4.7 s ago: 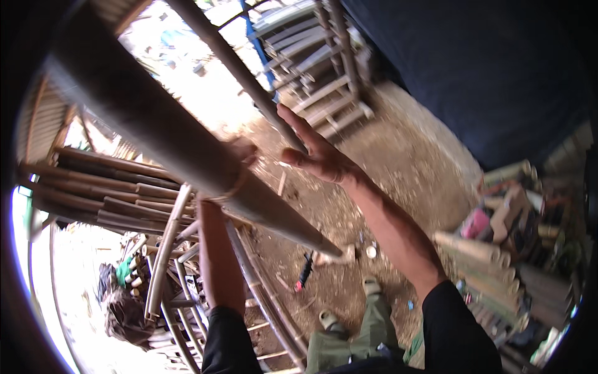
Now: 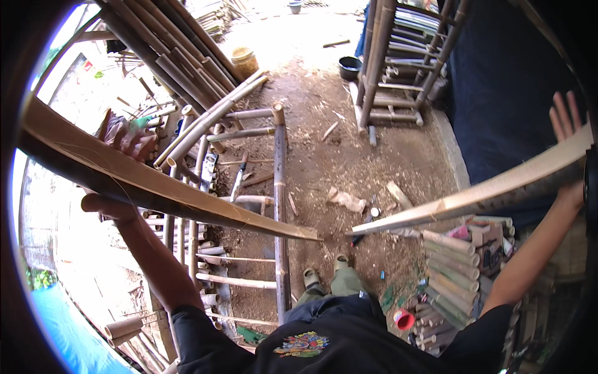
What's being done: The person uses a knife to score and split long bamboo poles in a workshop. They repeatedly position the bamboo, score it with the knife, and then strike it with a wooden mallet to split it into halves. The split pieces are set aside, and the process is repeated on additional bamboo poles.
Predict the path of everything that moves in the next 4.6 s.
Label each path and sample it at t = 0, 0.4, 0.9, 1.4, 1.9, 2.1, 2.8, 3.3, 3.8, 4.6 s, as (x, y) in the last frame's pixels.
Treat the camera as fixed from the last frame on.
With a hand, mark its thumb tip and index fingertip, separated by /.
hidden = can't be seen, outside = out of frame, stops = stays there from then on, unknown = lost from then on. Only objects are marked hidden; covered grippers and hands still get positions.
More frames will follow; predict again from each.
brown split bamboo half: (192, 203) (187, 158) (192, 92) (224, 118) (229, 121) (229, 103) stops
grey split bamboo half: hidden (464, 126) (411, 64) (315, 9) (212, 61) (234, 76) (241, 111) (247, 111) stops
whole tan bamboo pole: (210, 122) (210, 122) (210, 122) (210, 122) (210, 122) (210, 122) (177, 70) (198, 66) (216, 53) (213, 51)

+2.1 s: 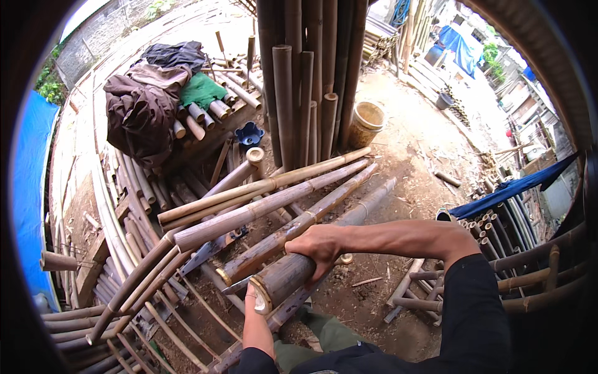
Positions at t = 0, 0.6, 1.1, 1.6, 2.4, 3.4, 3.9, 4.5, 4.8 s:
grey split bamboo half: (332, 236) (301, 241) (312, 235) stops
whole tan bamboo pole: (276, 201) (255, 204) (288, 211) (318, 248) outside hidden outside (251, 356) outside
machete with wooden handle: (248, 287) (248, 287) (248, 287) (248, 287) (248, 287) (248, 287) (248, 287) (262, 290) (291, 372)
left hand: (257, 274)/(261, 274) (175, 230)/(171, 237) (190, 257)/(183, 255) (261, 343)/(215, 317) outside/(137, 364) unknown
right hand: (310, 283)/(296, 255) (259, 295)/(245, 269) (269, 278)/(276, 282) (332, 234)/(306, 235) (274, 352)/(274, 338) outside (271, 337)/(269, 327) (267, 299)/(267, 291) (278, 371)/(276, 372)

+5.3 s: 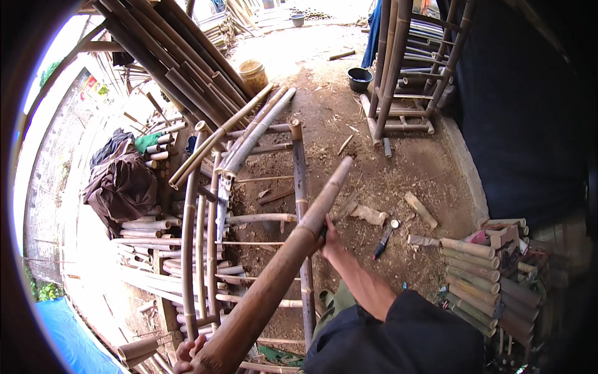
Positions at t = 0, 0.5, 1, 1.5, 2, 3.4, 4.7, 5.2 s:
whole tan bamboo pole: (299, 243) (365, 271) (408, 291) (409, 292) (403, 291) (402, 295) stops
machete with wooden handle: (324, 232) (381, 253) (419, 309) (411, 316) (411, 314) (403, 316) (383, 370) outside
left hand: (201, 372)/(164, 337) (329, 352)/(355, 335) (387, 340)/(416, 333) (387, 338)/(413, 333) (379, 338)/(407, 335) (380, 343)/(404, 339) stops
right hand: (328, 214)/(314, 216) (367, 265)/(368, 268) (439, 327)/(440, 315) (429, 324)/(434, 320) (430, 327)/(435, 322) (424, 332)/(428, 325) (418, 356)/(421, 348) (418, 357)/(420, 350)

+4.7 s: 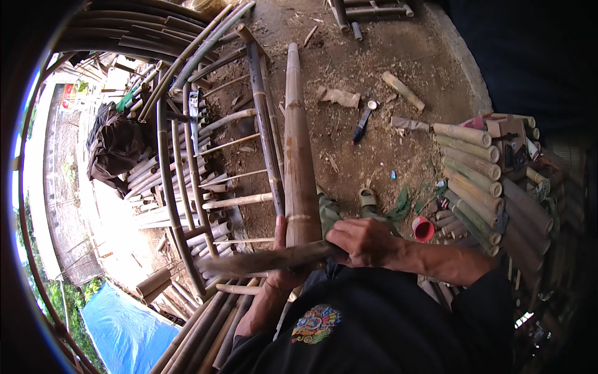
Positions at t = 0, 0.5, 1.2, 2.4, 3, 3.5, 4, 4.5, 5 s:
whole tan bamboo pole: (299, 159) (302, 162) (305, 158) (302, 159) (261, 154) (267, 145) stops
machete with wooden handle: (276, 259) (277, 266) (286, 247) (280, 225) (297, 122) (267, 142) (264, 142) (268, 139) (264, 133)
left hand: (275, 222)/(316, 223) (277, 218)/(314, 223) (277, 215)/(318, 225) (276, 230)/(305, 226) (252, 245)/(256, 240) (242, 248)/(245, 244) (239, 247)/(250, 243) (229, 243)/(254, 250) (227, 235)/(253, 244)
right hand: (331, 252)/(334, 239) (334, 253)/(337, 242) (338, 247)/(341, 235) (334, 235)/(335, 225) (315, 139)/(321, 133) (288, 143)/(290, 137) (287, 137)/(290, 131) (293, 137)/(296, 132) (289, 132)/(291, 125)

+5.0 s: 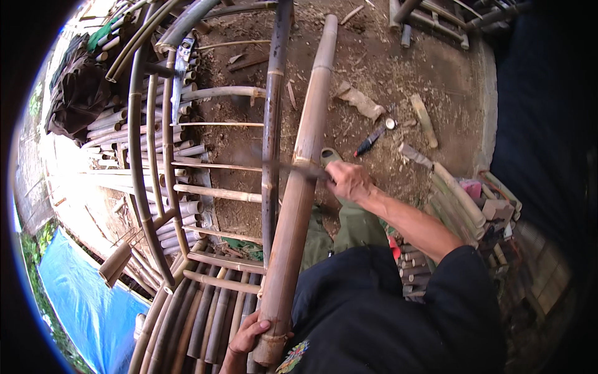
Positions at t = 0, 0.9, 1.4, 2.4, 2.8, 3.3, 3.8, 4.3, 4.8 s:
whole tan bamboo pole: (300, 189) (304, 184) (298, 186) (303, 177) (302, 176) (291, 176) (268, 173) (257, 170) (255, 171)
machete with wooden handle: (294, 167) (303, 155) (308, 141) (306, 127) (280, 187) (272, 189) (253, 181) (239, 182) (229, 196)
left hand: (265, 323)/(280, 315) (264, 318)/(284, 313) (258, 311)/(285, 300) (278, 292)/(290, 280) (270, 294)/(289, 282) (258, 279)/(285, 279) (230, 272)/(257, 270) (218, 265)/(248, 268) (211, 260)/(244, 260)
right hand: (327, 179)/(334, 173) (329, 175)/(336, 169) (334, 163)/(340, 157) (336, 155)/(342, 149) (327, 177)/(333, 171) (317, 183)/(323, 176) (293, 178)/(299, 173) (282, 179)/(287, 171) (280, 180)/(286, 176)

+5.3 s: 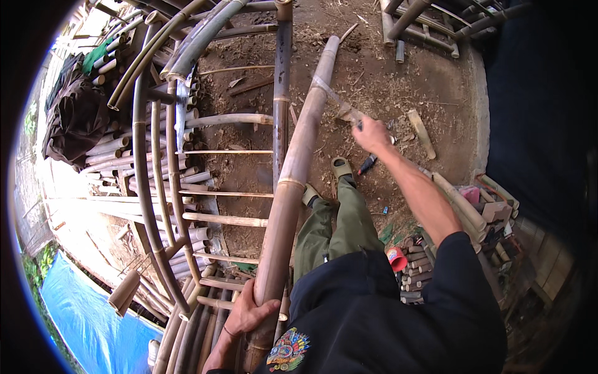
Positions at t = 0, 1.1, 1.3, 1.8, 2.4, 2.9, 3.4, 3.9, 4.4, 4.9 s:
whole tan bamboo pole: (288, 199) (331, 125) (328, 125) (328, 126) (326, 124) (325, 121) (325, 127) (325, 145) (323, 148) (321, 147)
machete with wooden handle: (340, 103) (331, 86) (331, 95) (330, 96) (328, 88) (327, 81) (329, 82) (328, 104) (328, 108) (321, 111)
left hand: (276, 300)/(266, 280) (348, 239)/(313, 232) (343, 241)/(318, 233) (333, 238)/(326, 240) (322, 225)/(329, 237) (321, 220)/(327, 232) (316, 231)/(320, 246) (316, 259)/(325, 268) (307, 257)/(320, 267) (306, 254)/(322, 265)
right hand: (353, 129)/(361, 131) (350, 100)/(355, 99) (350, 103)/(353, 101) (348, 103)/(353, 102) (349, 102)/(352, 102) (347, 99)/(350, 96) (351, 97)/(354, 96) (352, 124)/(355, 120) (344, 119)/(348, 116) (341, 120)/(344, 116)

